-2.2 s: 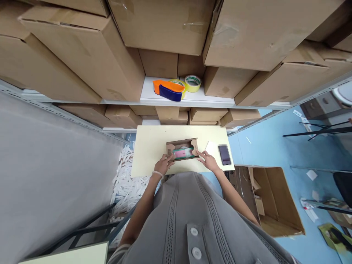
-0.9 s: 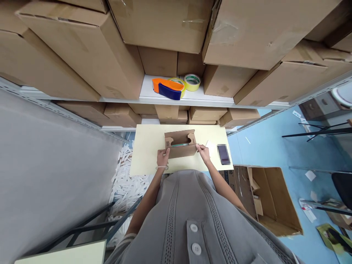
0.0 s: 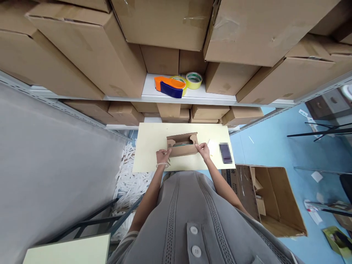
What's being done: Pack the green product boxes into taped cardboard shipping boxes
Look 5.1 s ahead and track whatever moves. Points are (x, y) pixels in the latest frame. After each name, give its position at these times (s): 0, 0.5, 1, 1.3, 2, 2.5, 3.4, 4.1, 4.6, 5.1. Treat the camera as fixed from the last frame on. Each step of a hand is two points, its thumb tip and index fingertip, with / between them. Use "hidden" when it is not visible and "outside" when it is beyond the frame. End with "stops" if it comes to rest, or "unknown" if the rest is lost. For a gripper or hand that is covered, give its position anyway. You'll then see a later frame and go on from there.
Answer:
orange and blue tape dispenser: (171, 87) (171, 87) (171, 87) (171, 87) (171, 87) (171, 87) (197, 129) (196, 139) (196, 140) (192, 140)
left hand: (170, 150)/(167, 152) (179, 144)/(182, 133) (183, 140)/(189, 136) (183, 140)/(189, 136) (191, 147)/(190, 137) (191, 146)/(190, 136) (191, 145)/(189, 137) (183, 144)/(186, 140) (184, 143)/(184, 144) (180, 141)/(179, 143)
right hand: (196, 144)/(200, 147) (196, 147)/(199, 149) (195, 146)/(199, 149) (195, 145)/(199, 148) (201, 141)/(203, 140) (174, 88)/(175, 85) (197, 117)/(202, 127) (198, 130)/(205, 137) (198, 130)/(205, 137) (195, 131)/(198, 140)

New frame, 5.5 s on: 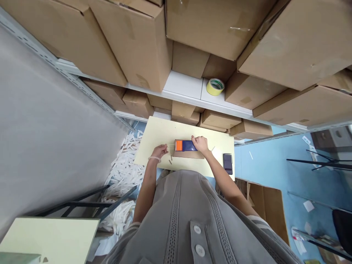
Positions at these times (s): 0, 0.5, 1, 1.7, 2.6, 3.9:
orange and blue tape dispenser: (186, 145) (184, 147) (184, 146) (182, 146) (226, 150) (219, 156)
right hand: (193, 137)/(195, 146) (187, 138)/(191, 145) (187, 137)/(190, 144) (187, 137)/(190, 143) (231, 143)/(233, 150) (228, 148)/(226, 155)

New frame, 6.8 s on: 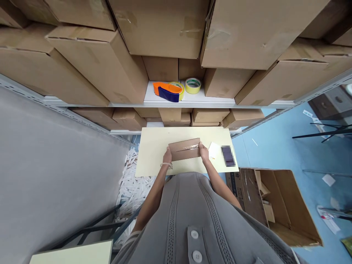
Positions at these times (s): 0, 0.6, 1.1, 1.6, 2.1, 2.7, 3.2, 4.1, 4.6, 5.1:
small brown cardboard shipping box: (184, 150) (185, 140) (182, 148) (182, 149) (185, 147) (188, 141) (182, 146) stops
left hand: (170, 146)/(173, 149) (161, 141)/(166, 139) (169, 152)/(167, 147) (169, 148)/(170, 149) (171, 145)/(173, 150) (168, 145)/(173, 147) (178, 153)/(175, 150) (212, 158)/(211, 152) (210, 151)/(210, 152) (208, 150)/(209, 154)
right hand: (200, 142)/(197, 144) (207, 138)/(204, 142) (197, 151)/(198, 154) (196, 150)/(196, 150) (195, 147)/(198, 146) (208, 146)/(202, 147) (205, 155)/(202, 156) (217, 157)/(216, 154) (218, 155)/(216, 154) (219, 147)/(217, 148)

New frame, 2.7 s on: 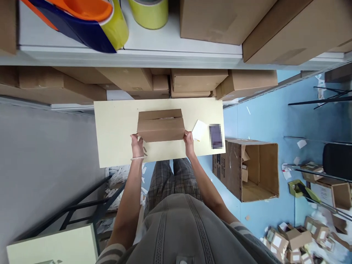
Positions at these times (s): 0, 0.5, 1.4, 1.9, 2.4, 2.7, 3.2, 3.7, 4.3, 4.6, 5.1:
small brown cardboard shipping box: (161, 125) (153, 133) stops
white adhesive label: (199, 130) (199, 130) (201, 129) (198, 129) (194, 132) (193, 132) (191, 136) (184, 147) (189, 159) (190, 155) (189, 166)
left hand: (129, 133)/(140, 133) (141, 149)/(138, 143) (196, 142)/(196, 135) (194, 134)/(193, 136) (190, 135)/(191, 139) (198, 137)/(196, 142) (188, 144)/(188, 145) (185, 155)/(183, 159) (185, 167)/(178, 176) (178, 161)/(169, 150) (192, 169)/(191, 164)
right hand: (189, 133)/(183, 132) (186, 142)/(183, 141) (201, 141)/(202, 137) (203, 139)/(202, 136) (206, 129)/(204, 130) (205, 132)/(202, 129) (201, 134)/(197, 133) (204, 129)/(204, 130) (207, 153)/(204, 151) (211, 161)/(210, 158) (195, 172)/(193, 166)

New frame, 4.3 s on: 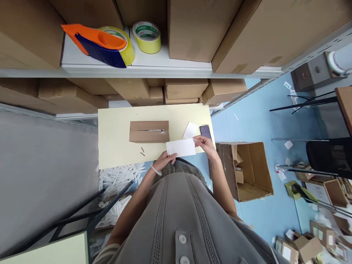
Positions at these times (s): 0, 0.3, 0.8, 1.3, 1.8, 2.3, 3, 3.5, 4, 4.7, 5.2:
white adhesive label: (181, 148) (181, 143) (180, 150) (180, 143) (130, 153) (38, 164) outside (44, 197) (109, 155) (148, 130) (150, 132)
white label backing sheet: hidden hidden hidden hidden (105, 164) outside outside hidden hidden hidden hidden
left hand: (178, 154)/(173, 163) (171, 146)/(164, 139) (182, 150)/(181, 148) (171, 147)/(172, 148) (86, 171)/(96, 170) outside outside (38, 199)/(46, 191) (101, 157)/(96, 154) (136, 133)/(135, 135) (139, 133)/(138, 135)
right hand: (195, 140)/(193, 140) (197, 143)/(197, 143) (184, 149)/(183, 148) (179, 149)/(179, 148) (139, 151)/(145, 148) (26, 170)/(42, 163) outside (59, 194)/(52, 195) (117, 154)/(123, 153) (159, 128)/(162, 130) (161, 130)/(162, 132)

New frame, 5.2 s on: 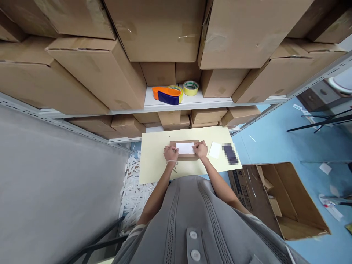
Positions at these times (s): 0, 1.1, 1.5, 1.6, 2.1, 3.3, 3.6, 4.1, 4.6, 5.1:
small brown cardboard shipping box: (184, 150) (185, 150) (185, 151) (185, 152) (185, 152) (195, 193) (206, 221) (275, 251) outside outside
white adhesive label: (185, 148) (186, 149) (186, 150) (185, 150) (185, 151) (195, 193) (207, 219) (278, 251) outside outside
left hand: (177, 149)/(177, 151) (177, 152)/(176, 145) (176, 156)/(176, 146) (176, 156)/(176, 146) (176, 157)/(175, 146) (186, 207)/(180, 190) (196, 235)/(190, 213) outside/(258, 242) outside (341, 258)/(319, 230)
right hand: (194, 146)/(195, 148) (195, 152)/(194, 145) (195, 155)/(195, 146) (195, 155)/(195, 146) (195, 156)/(195, 146) (211, 202)/(207, 185) (224, 230)/(222, 210) outside/(297, 244) outside outside

